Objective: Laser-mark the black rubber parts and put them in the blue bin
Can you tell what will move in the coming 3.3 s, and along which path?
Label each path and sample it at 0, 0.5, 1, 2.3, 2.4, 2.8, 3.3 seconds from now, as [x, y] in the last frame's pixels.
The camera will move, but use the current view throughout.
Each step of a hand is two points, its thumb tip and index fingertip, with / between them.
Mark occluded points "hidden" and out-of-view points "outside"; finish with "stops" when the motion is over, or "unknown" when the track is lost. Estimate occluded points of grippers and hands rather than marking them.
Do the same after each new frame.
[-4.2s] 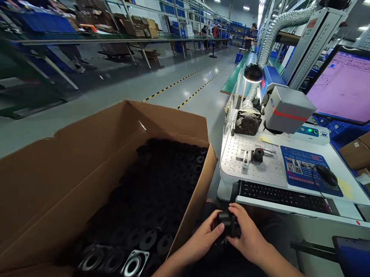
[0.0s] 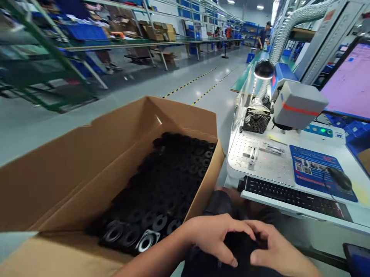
black rubber part: [251, 248] [270, 165] [263, 152] stops
black rubber part: [234, 245] [205, 200] [205, 198] [203, 195] [204, 193] [207, 191] [214, 190]
left hand: [238, 269]/[258, 243] [215, 182]/[221, 180] [214, 182]/[219, 182] [209, 178]/[218, 179] [209, 178]/[219, 179] [210, 177]/[220, 176] [213, 180]/[219, 182]
right hand: [251, 267]/[241, 229] [265, 169]/[271, 161] [261, 155]/[265, 148] [262, 156]/[269, 150] [265, 158]/[273, 152] [275, 200]/[275, 190] [272, 198]/[271, 189]

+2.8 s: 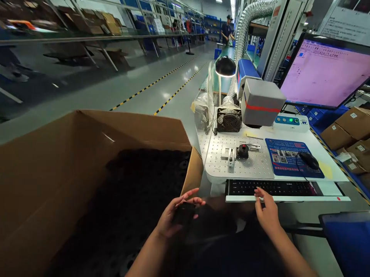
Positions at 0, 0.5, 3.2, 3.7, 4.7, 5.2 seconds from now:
black rubber part: [243, 152] [243, 152] outside hidden hidden hidden
black rubber part: [184, 213] [192, 210] hidden [218, 222] [245, 159] [240, 152]
left hand: [185, 196]/[198, 191] [190, 198]/[198, 199] unknown
right hand: [259, 200]/[257, 190] [256, 198]/[254, 188] outside [270, 239]/[267, 216] [243, 161]/[250, 152] [237, 155]/[245, 147]

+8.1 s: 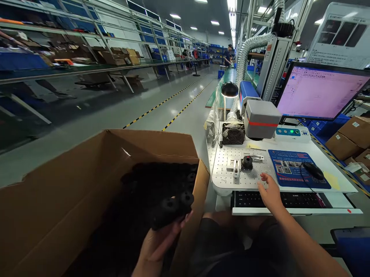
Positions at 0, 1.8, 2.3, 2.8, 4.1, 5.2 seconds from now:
black rubber part: [247, 162] outside hidden hidden hidden hidden
black rubber part: [184, 202] hidden hidden [229, 237] [245, 162] [246, 163]
black rubber part: [165, 212] hidden hidden [208, 238] [204, 231] [203, 233]
right hand: [260, 182]/[261, 174] outside unknown

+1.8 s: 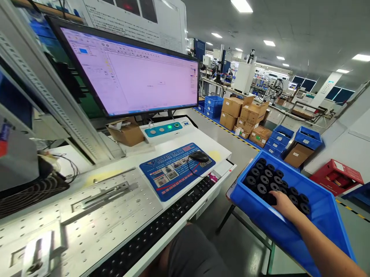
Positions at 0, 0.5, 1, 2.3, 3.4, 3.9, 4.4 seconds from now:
black rubber part: hidden hidden outside [57, 248] [66, 242] [70, 240] [57, 248]

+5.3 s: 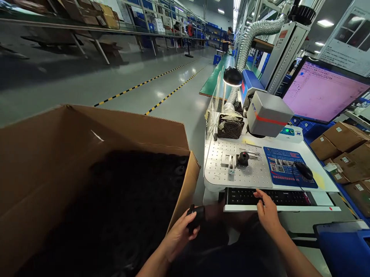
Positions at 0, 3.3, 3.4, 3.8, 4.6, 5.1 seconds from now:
black rubber part: [196, 217] [204, 237] [201, 244] outside [244, 163] [243, 160]
left hand: [196, 210]/[198, 211] [202, 222]/[219, 232] [200, 228]/[218, 237] [203, 251]/outside [141, 251]/[140, 240] [137, 251]/[134, 246]

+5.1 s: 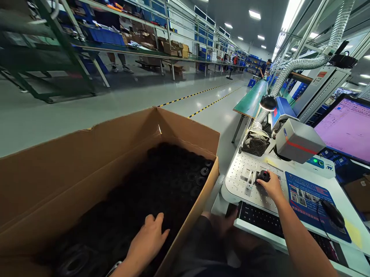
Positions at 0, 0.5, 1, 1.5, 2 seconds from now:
left hand: [164, 227]/[162, 222] [163, 230]/[165, 222] [166, 230]/[165, 225] [171, 226]/[170, 220] [164, 225]/[161, 218]
right hand: [259, 180]/[266, 172] [262, 183]/[264, 181] [265, 187]/[270, 182] [276, 236]/[272, 222] [278, 236]/[277, 225]

